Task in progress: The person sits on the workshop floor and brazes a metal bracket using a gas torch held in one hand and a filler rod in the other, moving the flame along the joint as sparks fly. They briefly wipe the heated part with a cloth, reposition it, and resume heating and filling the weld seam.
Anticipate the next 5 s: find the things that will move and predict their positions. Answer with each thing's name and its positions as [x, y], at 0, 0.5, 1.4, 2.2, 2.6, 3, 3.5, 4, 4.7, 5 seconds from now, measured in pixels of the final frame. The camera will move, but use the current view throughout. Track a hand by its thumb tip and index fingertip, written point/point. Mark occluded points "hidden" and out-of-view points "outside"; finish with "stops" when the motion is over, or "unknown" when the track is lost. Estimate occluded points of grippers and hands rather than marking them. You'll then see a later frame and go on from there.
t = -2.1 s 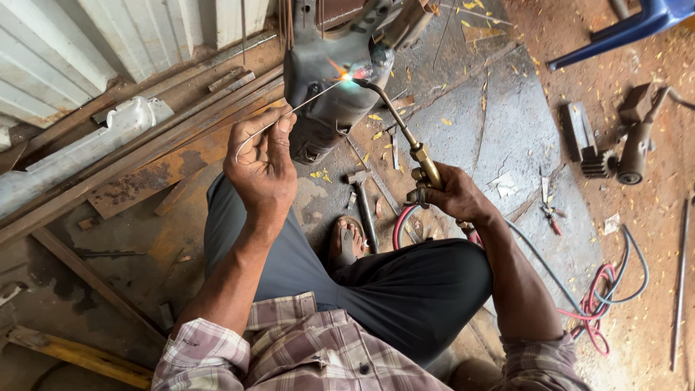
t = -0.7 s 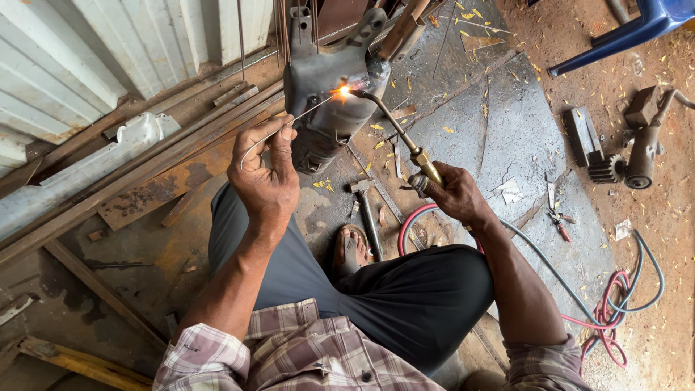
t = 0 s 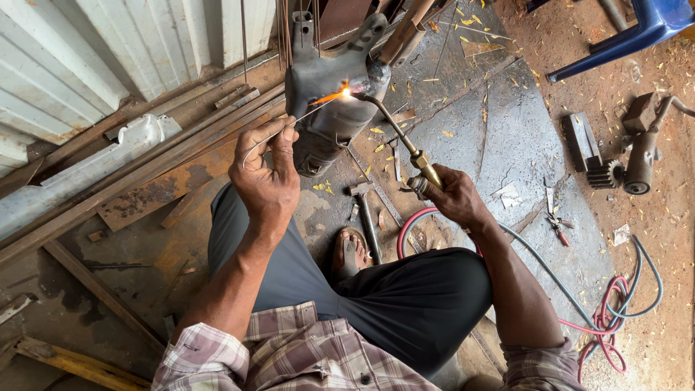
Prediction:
right hand: [409, 180]/[412, 181] [409, 177]/[413, 180] [409, 177]/[412, 179] [407, 174]/[416, 180] [407, 173]/[414, 179] [407, 174]/[414, 179] [407, 175]/[414, 178] [407, 171]/[412, 176] [404, 182]/[410, 175] [405, 184]/[403, 164]

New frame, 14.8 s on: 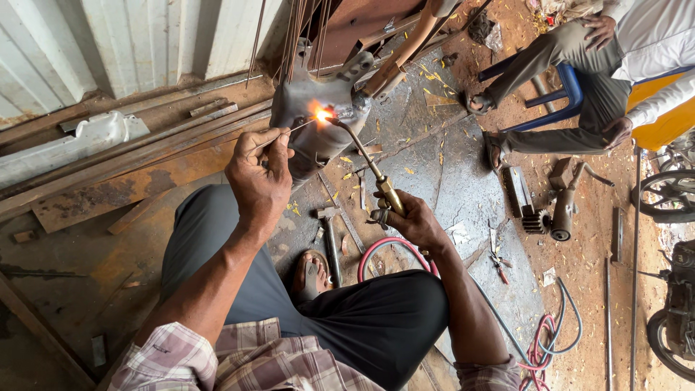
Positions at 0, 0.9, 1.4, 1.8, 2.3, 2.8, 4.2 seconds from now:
left hand: [296, 107]/[286, 105] [296, 119]/[287, 116] [300, 128]/[291, 124] [298, 127]/[288, 122] [299, 123]/[291, 117] [301, 123]/[294, 116] [308, 123]/[299, 118]

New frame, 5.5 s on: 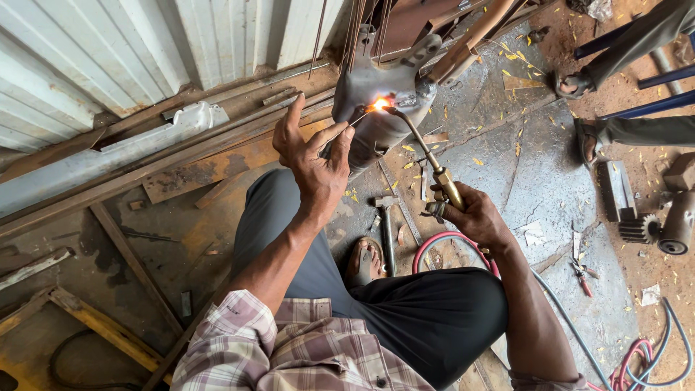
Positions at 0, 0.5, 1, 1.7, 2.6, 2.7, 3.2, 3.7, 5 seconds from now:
brass gas torch with hoses: [442, 176] [442, 176] [442, 176] [445, 175] [538, 244] [547, 259] [571, 309] [521, 379] [463, 273]
right hand: [425, 204]/[426, 188] [427, 203]/[427, 186] [427, 203]/[428, 186] [429, 202]/[431, 184] [491, 246]/[516, 211] [498, 251]/[514, 222] [528, 283]/[529, 280] [479, 320]/[479, 309] [435, 262]/[437, 245]

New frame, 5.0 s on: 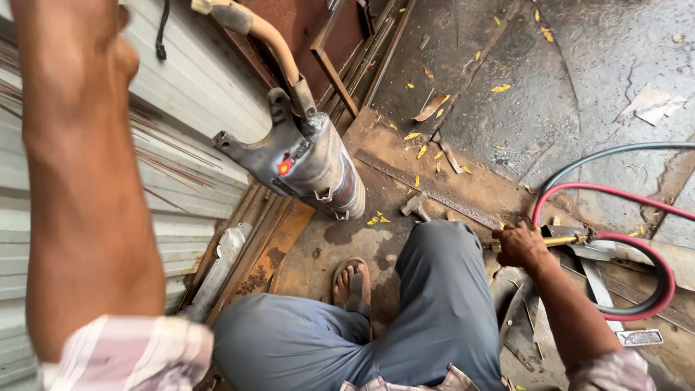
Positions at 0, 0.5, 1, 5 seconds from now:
right hand: [489, 247]/[483, 225] [390, 248]/[384, 188] [389, 235]/[408, 182] [454, 173]/[397, 148]

